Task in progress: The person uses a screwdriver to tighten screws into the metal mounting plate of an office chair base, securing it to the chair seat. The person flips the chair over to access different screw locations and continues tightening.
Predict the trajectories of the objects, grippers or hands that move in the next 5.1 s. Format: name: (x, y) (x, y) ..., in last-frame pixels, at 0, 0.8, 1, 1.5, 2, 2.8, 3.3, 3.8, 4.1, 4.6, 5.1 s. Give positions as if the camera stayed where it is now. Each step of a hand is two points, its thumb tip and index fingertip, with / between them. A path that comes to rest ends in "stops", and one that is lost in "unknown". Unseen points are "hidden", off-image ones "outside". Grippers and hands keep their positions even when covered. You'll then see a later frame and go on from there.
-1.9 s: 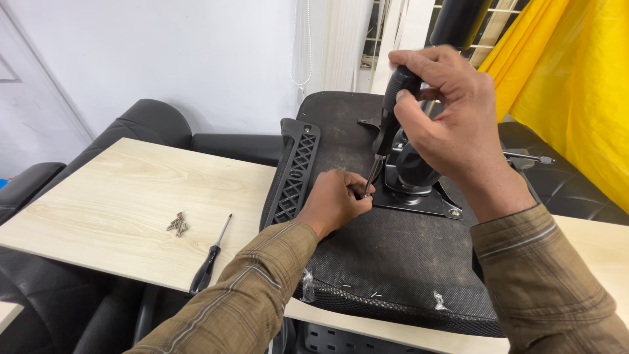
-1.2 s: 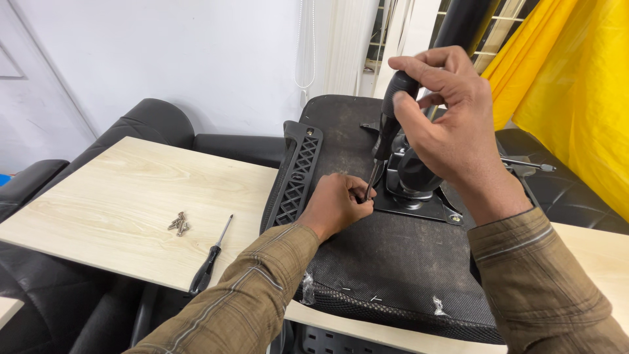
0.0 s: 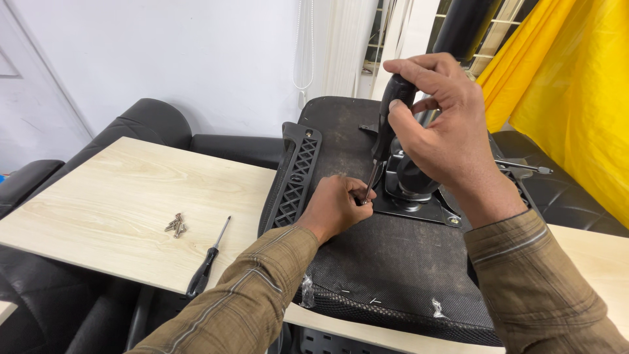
right hand: (396, 106)/(386, 75) (395, 105)/(389, 71) (385, 104)/(386, 74) (382, 111)/(384, 83) (400, 111)/(386, 81) (395, 113)/(383, 85) (378, 113)/(381, 88) (384, 110)/(378, 85) (379, 105)/(381, 83) (398, 102)/(388, 75) (384, 105)/(383, 83)

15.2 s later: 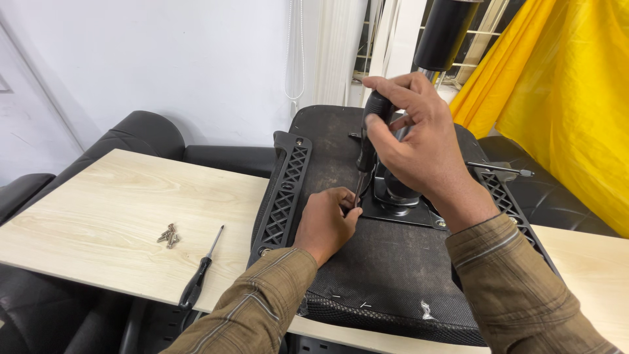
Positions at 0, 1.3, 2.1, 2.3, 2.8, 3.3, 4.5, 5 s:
right hand: (371, 117)/(361, 83) (372, 120)/(362, 93) (371, 117)/(362, 88) (364, 115)/(366, 89) (371, 117)/(363, 86) (366, 116)/(360, 83) (360, 112)/(370, 89) (374, 113)/(374, 82)

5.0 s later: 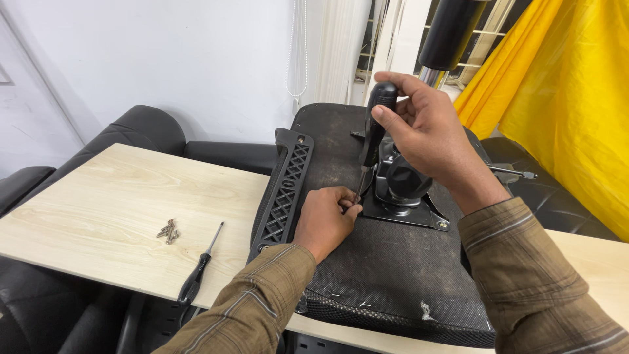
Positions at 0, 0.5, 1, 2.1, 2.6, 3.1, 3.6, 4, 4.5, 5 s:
large black-handled screwdriver: (374, 135) (369, 136) (375, 134) (364, 141) (363, 136) (369, 141) (372, 141) (378, 146) (373, 148) (363, 150)
right hand: (378, 111)/(379, 80) (368, 115)/(378, 97) (373, 114)/(373, 97) (356, 118)/(375, 108) (354, 77)/(354, 97) (360, 57)/(368, 92) (348, 75)/(373, 102) (368, 80)/(390, 107) (356, 76)/(376, 109) (348, 73)/(360, 111)

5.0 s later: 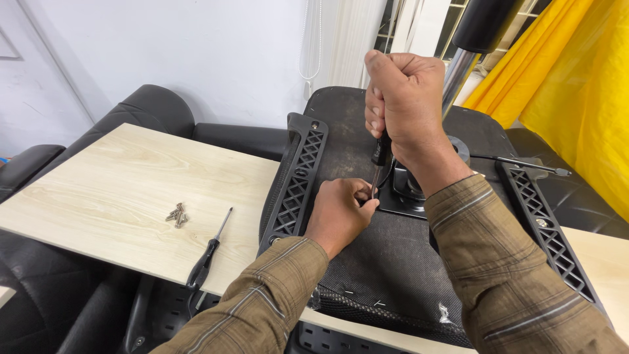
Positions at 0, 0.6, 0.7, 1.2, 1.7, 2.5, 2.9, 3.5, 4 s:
large black-handled screwdriver: (383, 141) (385, 144) (386, 144) (411, 142) (389, 134) (386, 135) (389, 140) (389, 145) (379, 147)
right hand: (371, 55)/(383, 98) (390, 50)/(393, 91) (392, 48)/(394, 91) (441, 52)/(436, 86) (368, 59)/(389, 92) (373, 50)/(395, 81) (372, 64)/(396, 97) (383, 58)/(397, 97) (365, 57)/(373, 98)

